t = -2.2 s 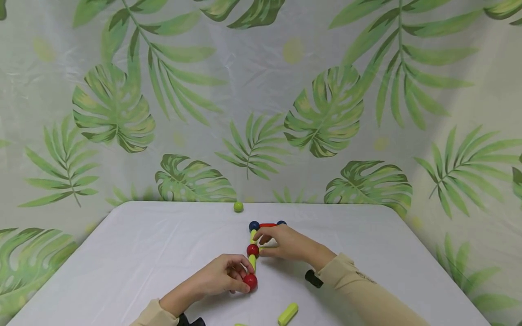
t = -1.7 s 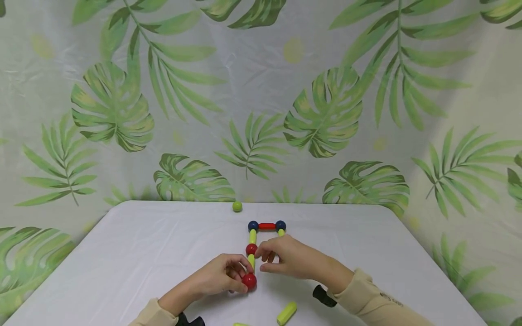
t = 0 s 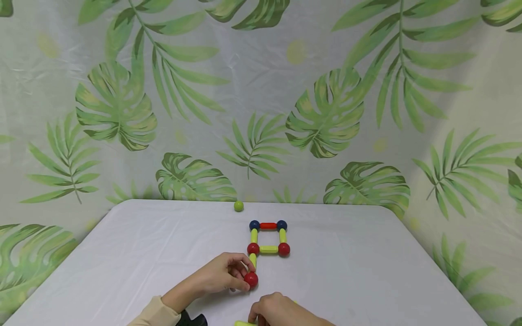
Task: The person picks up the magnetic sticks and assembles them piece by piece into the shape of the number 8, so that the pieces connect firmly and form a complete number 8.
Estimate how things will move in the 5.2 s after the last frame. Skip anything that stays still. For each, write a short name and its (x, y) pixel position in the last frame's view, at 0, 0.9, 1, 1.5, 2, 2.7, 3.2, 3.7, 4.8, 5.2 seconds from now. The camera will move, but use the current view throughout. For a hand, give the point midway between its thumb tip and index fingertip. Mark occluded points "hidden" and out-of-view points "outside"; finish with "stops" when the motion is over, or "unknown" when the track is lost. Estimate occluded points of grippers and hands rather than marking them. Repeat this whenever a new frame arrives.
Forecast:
yellow-green magnetic stick: (246, 323) (257, 314) (260, 310) (272, 285) (274, 282) stops
right hand: outside (264, 315) (267, 311) (279, 287) (281, 282) (279, 283) (278, 283) (277, 283) (278, 280) (276, 271)

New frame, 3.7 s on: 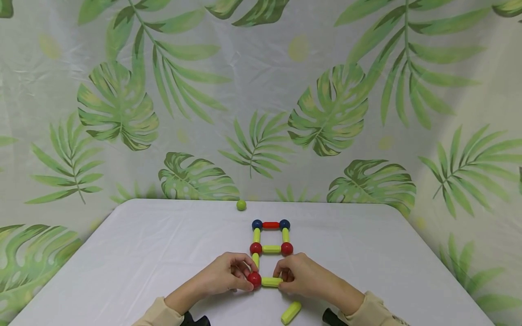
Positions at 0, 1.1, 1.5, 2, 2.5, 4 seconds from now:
right hand: (280, 283) (280, 280) (278, 272) (277, 243) (264, 219) (243, 205)

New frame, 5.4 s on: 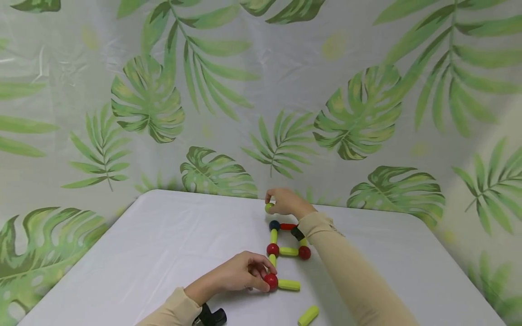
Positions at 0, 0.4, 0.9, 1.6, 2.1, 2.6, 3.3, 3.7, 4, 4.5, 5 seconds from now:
green magnetic ball: (270, 207) (277, 210) (291, 222) (305, 248) (312, 272) (312, 283) (309, 286) stops
left hand: (276, 279) (276, 278) (277, 279) (277, 279) (277, 279) (277, 279) (277, 279) (278, 275) (277, 262) (278, 254) (279, 254)
right hand: (272, 208) (278, 210) (292, 223) (305, 248) (311, 272) (312, 283) (309, 285) (309, 285) (309, 289) (311, 313) (310, 322)

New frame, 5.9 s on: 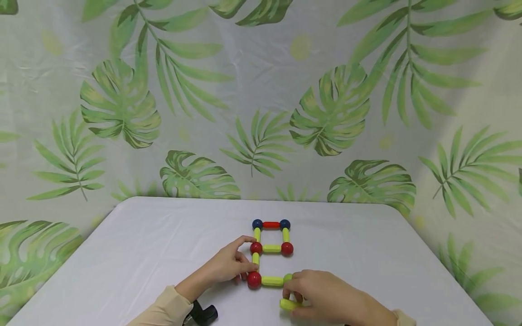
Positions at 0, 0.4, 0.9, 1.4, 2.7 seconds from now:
yellow-green magnetic stick: (292, 306) (292, 282) (291, 263) (289, 262) hidden
right hand: (291, 307) (292, 283) (293, 263) (291, 261) unknown

